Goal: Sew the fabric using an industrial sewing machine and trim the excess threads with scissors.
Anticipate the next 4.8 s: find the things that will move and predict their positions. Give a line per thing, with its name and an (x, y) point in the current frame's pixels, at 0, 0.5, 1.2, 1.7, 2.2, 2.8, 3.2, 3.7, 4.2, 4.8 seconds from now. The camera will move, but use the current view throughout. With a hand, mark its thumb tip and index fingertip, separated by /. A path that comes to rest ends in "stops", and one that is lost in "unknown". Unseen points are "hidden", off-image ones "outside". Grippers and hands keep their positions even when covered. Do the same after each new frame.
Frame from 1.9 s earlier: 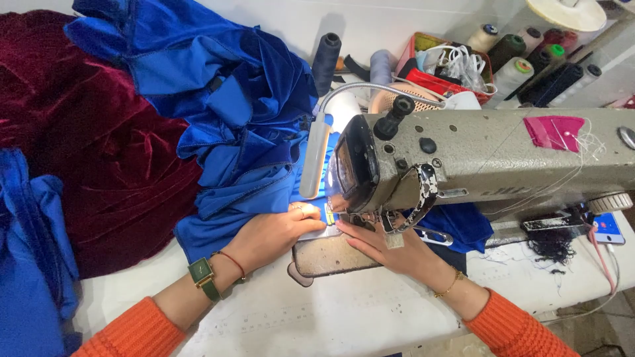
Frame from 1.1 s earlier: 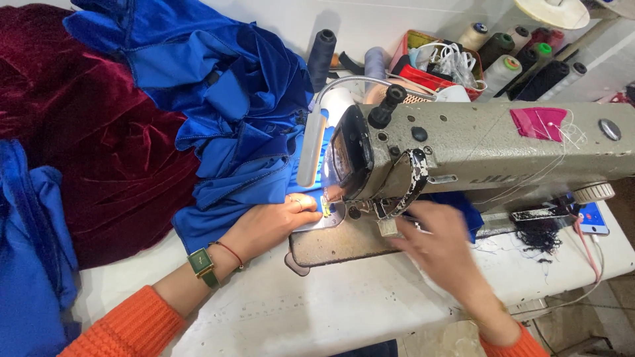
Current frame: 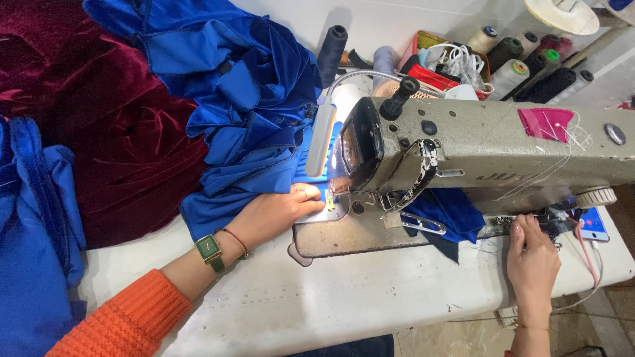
blue velvet fabric piece: (250, 174) (252, 169) (254, 164) (251, 160) (248, 156) (269, 169) (270, 168) (270, 170) (271, 155) (135, 137)
metal thread snips: (421, 223) (421, 223) (421, 223) (421, 223) (421, 223) (423, 202) (422, 203) (419, 204) (416, 206) (464, 208)
left hand: (297, 210)/(321, 207) (296, 206)/(324, 201) (297, 204)/(322, 199) (289, 195)/(324, 185) (303, 181)/(300, 185) (327, 216)/(328, 211) (325, 218)/(327, 217) (321, 220)/(324, 221) (311, 190)/(313, 191) outside
right hand: (520, 228)/(518, 217) (603, 214)/(613, 195) outside outside outside (408, 207)/(408, 193) (396, 205)/(392, 201) (345, 217)/(330, 196) (394, 216)/(401, 197) (385, 235)/(384, 208)

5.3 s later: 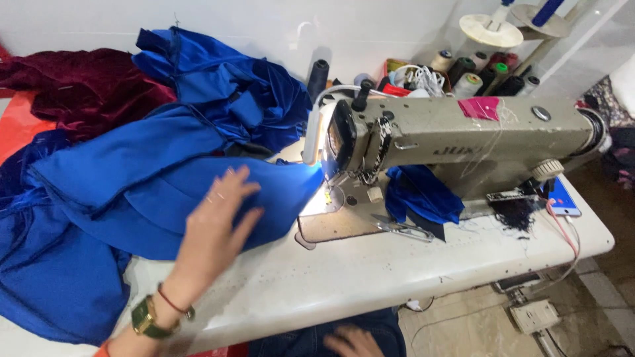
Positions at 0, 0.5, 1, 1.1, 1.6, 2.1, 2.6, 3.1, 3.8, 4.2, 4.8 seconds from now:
blue velvet fabric piece: (164, 183) (178, 176) (172, 181) (173, 180) (185, 183) (198, 183) (190, 195) (198, 203) (194, 199) (195, 198) (245, 215)
metal thread snips: (405, 230) (405, 230) (405, 230) (405, 230) (405, 230) (405, 230) (405, 230) (419, 209) (373, 202) (379, 202) (582, 214)
left hand: (258, 212)/(257, 190) (299, 155)/(293, 136) (297, 177)/(290, 184) (295, 186)/(295, 186) (306, 205)/(306, 202) (317, 199)/(317, 186) (345, 216)/(341, 219) (345, 209)/(343, 217) (344, 215)/(344, 219) (346, 213)/(345, 222) (354, 229)/(351, 221)
right hand: (335, 355)/(325, 338) (332, 355)/(323, 339) (342, 346)/(333, 330) (357, 323)/(348, 308) (321, 210)/(315, 200) (372, 201)/(368, 204) (419, 193)/(417, 194) (411, 228)/(409, 229) (357, 226)/(373, 236) (357, 232)/(360, 210) (568, 209)/(563, 216)

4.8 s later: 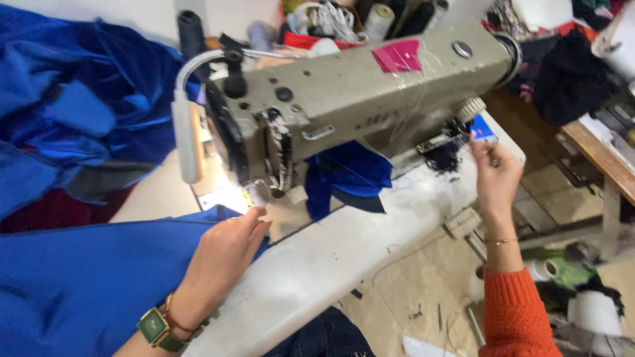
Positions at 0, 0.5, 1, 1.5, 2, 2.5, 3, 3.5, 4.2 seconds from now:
blue velvet fabric piece: (89, 283) (83, 281) (32, 287) (54, 282) stops
metal thread snips: (490, 159) (442, 170) (346, 194) (348, 210) stops
hand needle with white thread: (425, 60) (425, 60) (425, 60) (425, 60) (425, 60) (408, 62) (429, 68) (426, 60) (460, 158)
left hand: (268, 229)/(262, 220) (251, 257)/(250, 239) (186, 265)/(174, 235) (242, 281)/(239, 244) (261, 288)/(260, 267) (260, 296)/(261, 272) (259, 295)/(260, 272) (259, 293)/(261, 268) (222, 276)/(217, 253)
right hand: (475, 144)/(472, 153) (438, 170)/(427, 164) (352, 192)/(351, 179) (411, 66)/(413, 66) (432, 69)/(431, 60) (410, 58)/(411, 69) (447, 70)/(430, 75) (435, 60)/(424, 55) (466, 194)/(450, 204)

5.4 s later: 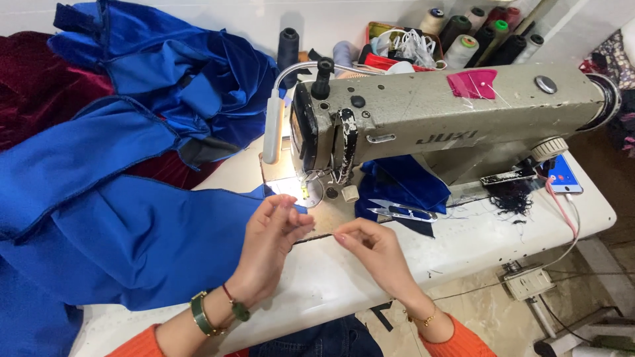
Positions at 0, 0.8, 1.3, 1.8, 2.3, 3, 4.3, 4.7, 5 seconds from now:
hand needle with white thread: (316, 222) (271, 229) (345, 235) (355, 238) (373, 240) (394, 245) (366, 247) (375, 234) (379, 236)
left hand: (287, 200)/(295, 204) (209, 196)/(210, 186) (333, 240)/(342, 230) (348, 232)/(348, 237) (364, 250)/(362, 255) (383, 281)/(378, 284) (359, 239)/(360, 243) (356, 237)/(357, 242) (359, 244)/(360, 249)
right hand: (337, 237)/(333, 235) (372, 226)/(371, 225) (357, 232)/(356, 228) (364, 243)/(362, 242) (399, 221)/(393, 226) (410, 214)/(406, 216) (366, 263)/(365, 260) (397, 237)/(397, 245) (411, 227)/(407, 233)

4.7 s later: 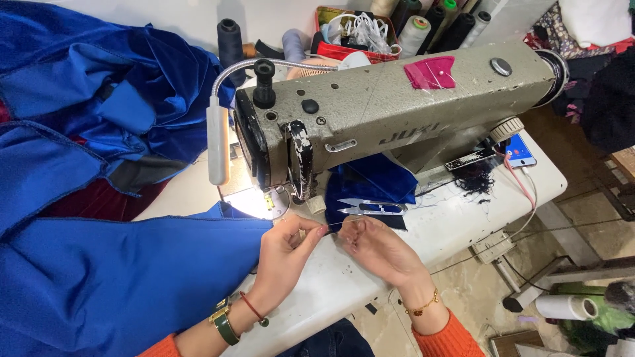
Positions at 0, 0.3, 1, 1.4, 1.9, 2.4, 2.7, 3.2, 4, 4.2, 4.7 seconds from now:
hand needle with white thread: (339, 223) (344, 224) (361, 233) (356, 242) (341, 237) (348, 238) (348, 236) (345, 234) (346, 229) stops
left hand: (321, 229)/(323, 234) (324, 235)/(326, 240) (350, 273)/(347, 272) (356, 280)/(349, 280) (333, 251)/(332, 260) (340, 257)/(339, 261) (337, 254)/(337, 258) (329, 246)/(331, 251) (328, 238)/(329, 245) (326, 234)/(326, 242) (324, 231)/(325, 236)
right hand: (360, 223)/(362, 231) (374, 210)/(370, 217) (378, 202)/(374, 208) (362, 211)/(353, 215) (351, 231)/(347, 226) (352, 225)/(357, 224) (356, 224)/(363, 224) (357, 224)/(365, 224) (361, 224)/(369, 226) (361, 223)/(369, 227) (359, 229)/(369, 232)

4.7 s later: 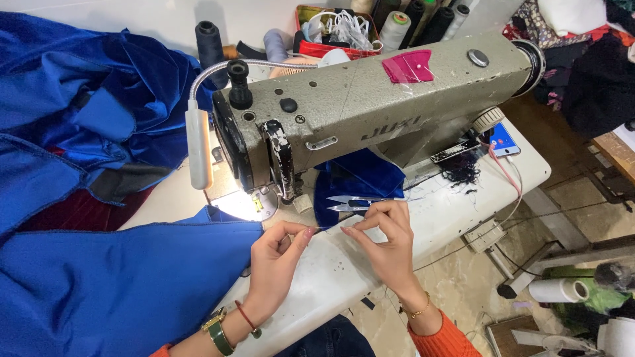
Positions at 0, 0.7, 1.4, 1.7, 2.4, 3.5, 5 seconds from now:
hand needle with white thread: (328, 228) (342, 234) hidden hidden hidden (370, 216) (443, 162)
left hand: (310, 231)/(312, 236) (315, 239)/(313, 251) (327, 252)/(323, 237) (321, 243)/(328, 234) (316, 246)/(339, 227) (293, 253)/(290, 281) (232, 259)/(235, 251)
right hand: (344, 227)/(355, 229) (371, 237)/(383, 245) (480, 222)/(492, 214) (496, 191)/(498, 186) (496, 191)/(532, 181) (386, 178)/(382, 192) (460, 153)/(458, 155)

